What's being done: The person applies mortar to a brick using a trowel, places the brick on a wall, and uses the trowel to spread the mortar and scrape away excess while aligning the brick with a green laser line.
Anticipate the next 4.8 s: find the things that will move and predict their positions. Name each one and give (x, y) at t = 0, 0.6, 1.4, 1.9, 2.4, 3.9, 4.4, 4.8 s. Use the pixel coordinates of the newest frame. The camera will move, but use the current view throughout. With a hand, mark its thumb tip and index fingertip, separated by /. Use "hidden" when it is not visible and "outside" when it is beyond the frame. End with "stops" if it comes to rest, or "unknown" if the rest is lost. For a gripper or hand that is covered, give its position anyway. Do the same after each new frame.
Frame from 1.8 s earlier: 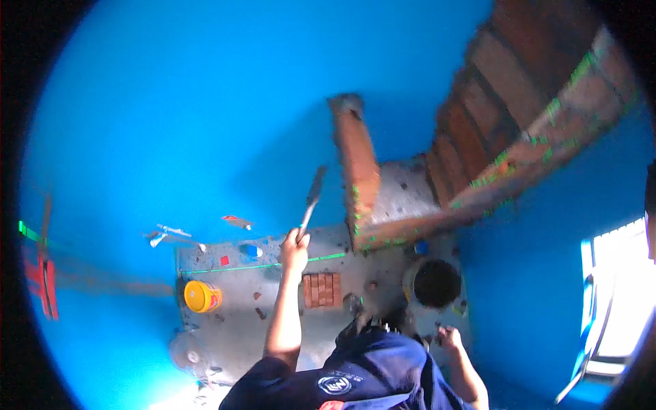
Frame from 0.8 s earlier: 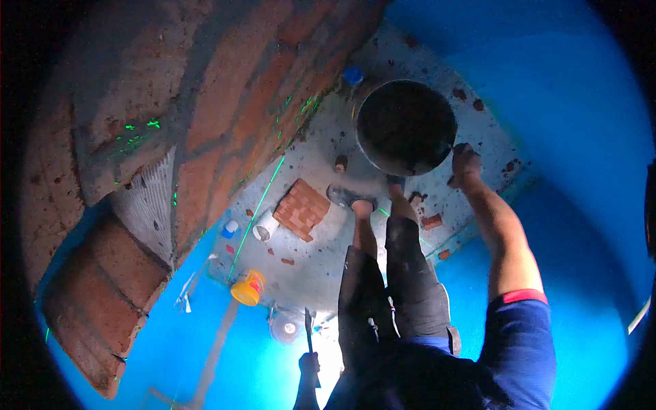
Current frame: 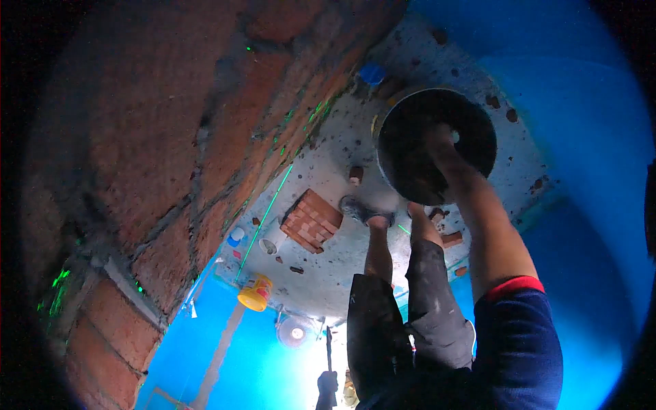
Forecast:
long narrow metal brick trowel: (329, 350) (311, 330) (292, 352) (312, 364) (291, 358) (287, 346) (300, 354) (283, 365)
flat plastering trowel with green handle: (436, 138) (424, 175) hidden hidden hidden hidden (454, 337) (474, 290)
left hand: (335, 370)/(334, 375) (317, 349)/(316, 354) (322, 327)/(326, 334) (338, 333)/(340, 339) (320, 329)/(323, 335) (317, 309)/(320, 318) (323, 328)/(326, 334) (324, 346)/(324, 344)
right hand: (428, 141)/(430, 140) (465, 189)/(467, 176) outside (96, 360)/(72, 357) unknown

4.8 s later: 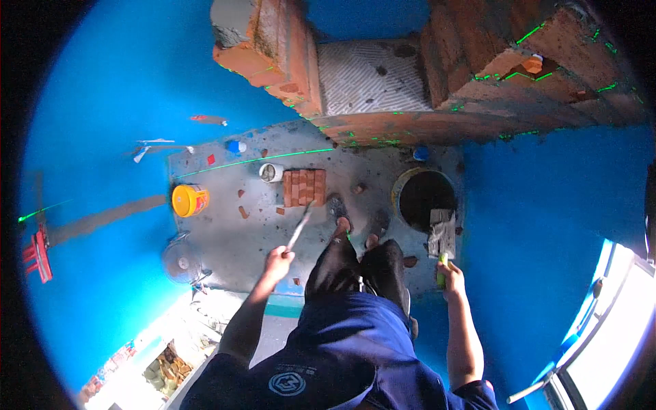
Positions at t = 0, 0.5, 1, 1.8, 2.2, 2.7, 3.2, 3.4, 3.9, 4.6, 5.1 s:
long narrow metal brick trowel: (301, 224) (364, 106) (341, 77) stops
flat plastering trowel with green handle: (442, 236) (452, 262) (447, 265) (429, 220) (413, 225) (354, 205) (314, 215) (331, 231) (371, 206) (300, 255) (436, 231)
red clay brick: (321, 187) (321, 187) (321, 187) (321, 187) (320, 190) (292, 218) (245, 272) (240, 295) (242, 293) (248, 239) (240, 231)
left hand: (292, 253)/(288, 254) (355, 150)/(352, 137) (375, 163)/(370, 155) (335, 174)/(329, 166) (333, 190)/(328, 186) (302, 232)/(304, 215) (274, 260)/(286, 226) (275, 262)/(293, 211) (266, 270)/(283, 230) (281, 211)/(283, 185) (261, 228)/(237, 190)
right hand: (440, 263)/(439, 265) (443, 290)/(442, 294) (446, 291)/(445, 295) (409, 262)/(414, 262) (396, 260)/(401, 258) (358, 281)/(363, 269) (329, 286)/(322, 271) (343, 258)/(326, 233) (384, 254)/(390, 240) (379, 348)/(382, 333) (441, 256)/(444, 267)

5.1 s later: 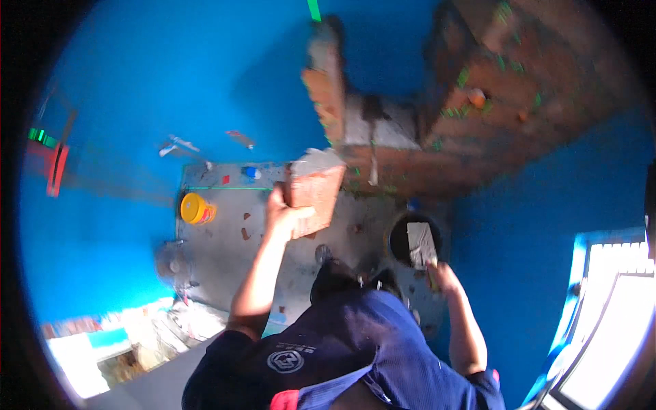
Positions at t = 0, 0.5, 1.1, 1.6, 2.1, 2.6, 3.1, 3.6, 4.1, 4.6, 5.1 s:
long narrow metal brick trowel: (372, 124) (372, 124) (372, 124) (395, 148) (432, 199) (432, 185) (413, 168) (382, 148) (365, 118) (364, 109) (364, 100)
flat plastering trowel with green handle: (421, 246) (409, 258) hidden hidden hidden hidden hidden hidden hidden hidden hidden
red clay brick: (314, 195) (256, 255) (262, 229) (297, 88) (332, 56) (338, 55) stops
left hand: (311, 209)/(296, 183) (256, 261)/(249, 240) (262, 234)/(252, 218) (301, 66)/(279, 38) (343, 37)/(322, 13) (350, 36)/(328, 13) (347, 35)/(323, 15) (344, 32)/(322, 10) (345, 33)/(325, 12) (349, 37)/(327, 15) (342, 33)/(325, 10)
right hand: (425, 264)/(427, 275) (406, 272)/(408, 271) (393, 201)/(385, 205) (386, 179)/(385, 190) (415, 238)/(416, 248) (420, 230)/(423, 240) (409, 220)/(414, 232) (401, 193)/(412, 192) (398, 148)/(402, 147) (397, 141)/(402, 144) (400, 137)/(408, 141)

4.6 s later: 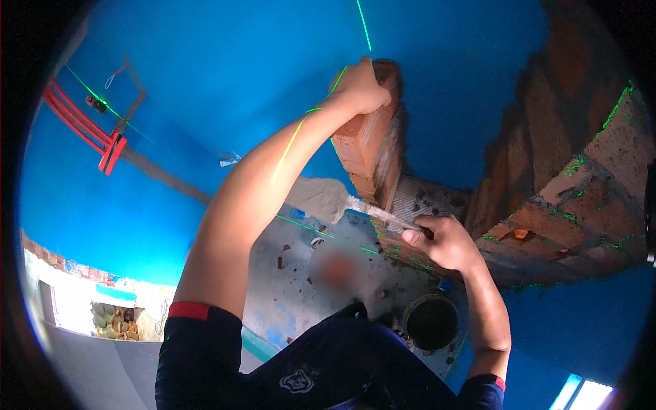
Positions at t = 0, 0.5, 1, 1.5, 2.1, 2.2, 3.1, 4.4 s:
long narrow metal brick trowel: (344, 202) (357, 186) (361, 195) (427, 267) (498, 181) (492, 164) (453, 67) (417, 80)
red clay brick: (366, 123) (367, 122) (366, 120) (372, 114) (372, 114) (372, 114) (372, 114) (361, 109)
left hand: (386, 100)/(367, 71) (378, 95)/(365, 66) (386, 98)/(364, 69) (307, 105)/(296, 108) (382, 227)/(362, 208) (377, 203)/(345, 177) (394, 229)/(355, 198) (365, 142)/(340, 117)
right hand: (405, 235)/(417, 236) (414, 229)/(428, 233) (413, 242)/(430, 252) (440, 319)/(441, 334) (494, 267)/(477, 280) (490, 256)/(475, 262) (467, 175)/(466, 144) (440, 179)/(437, 164)

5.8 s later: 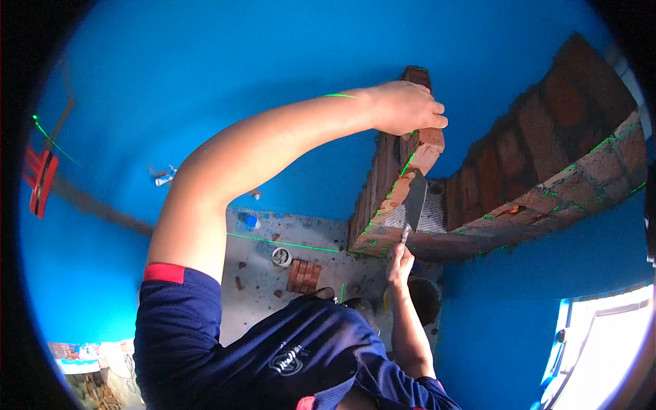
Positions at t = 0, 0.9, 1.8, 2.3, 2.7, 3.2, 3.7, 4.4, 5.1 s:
long narrow metal brick trowel: (410, 221) (415, 203) (446, 224) (388, 211) (370, 173) (373, 132) (369, 109) (378, 101) (541, 170)
left hand: (416, 123)/(440, 123) (419, 123)/(441, 126) (407, 105)/(444, 92) (303, 262)/(297, 257) (285, 312)/(278, 308) (285, 302)/(281, 302) (286, 315)/(280, 311) (281, 311)/(280, 314) (280, 301)/(280, 305)
right hand: (400, 244)/(395, 259) (399, 216)/(394, 231) (414, 257)/(412, 265) (421, 267)/(425, 283) (398, 198)/(397, 210) (394, 154)/(394, 157) (389, 134)/(383, 135) (398, 123)/(400, 128) (548, 268)/(530, 273)

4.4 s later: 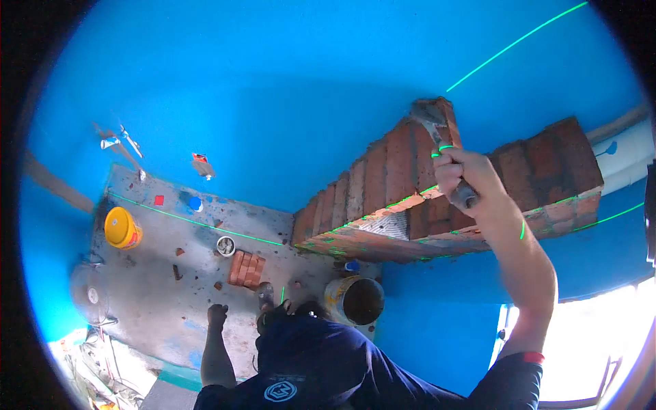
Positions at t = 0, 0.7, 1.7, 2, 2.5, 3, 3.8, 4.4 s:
long narrow metal brick trowel: (430, 124) (530, 211) (464, 143) (450, 138) (452, 160) (429, 173) (394, 159) (378, 186)
left hand: (226, 307)/(225, 310) (229, 297)/(230, 302) (421, 179)/(408, 149) (425, 182)/(401, 165) (422, 182)/(410, 161) (392, 195)/(375, 156) (211, 348)/(209, 352) (222, 319)/(220, 328)
right hand: (443, 149)/(445, 155) (528, 276)/(512, 279) (452, 194)/(452, 181) (440, 189)/(440, 176) (448, 209)/(447, 198) (422, 207)/(414, 217) (391, 190)/(382, 201) (378, 218)/(370, 230)

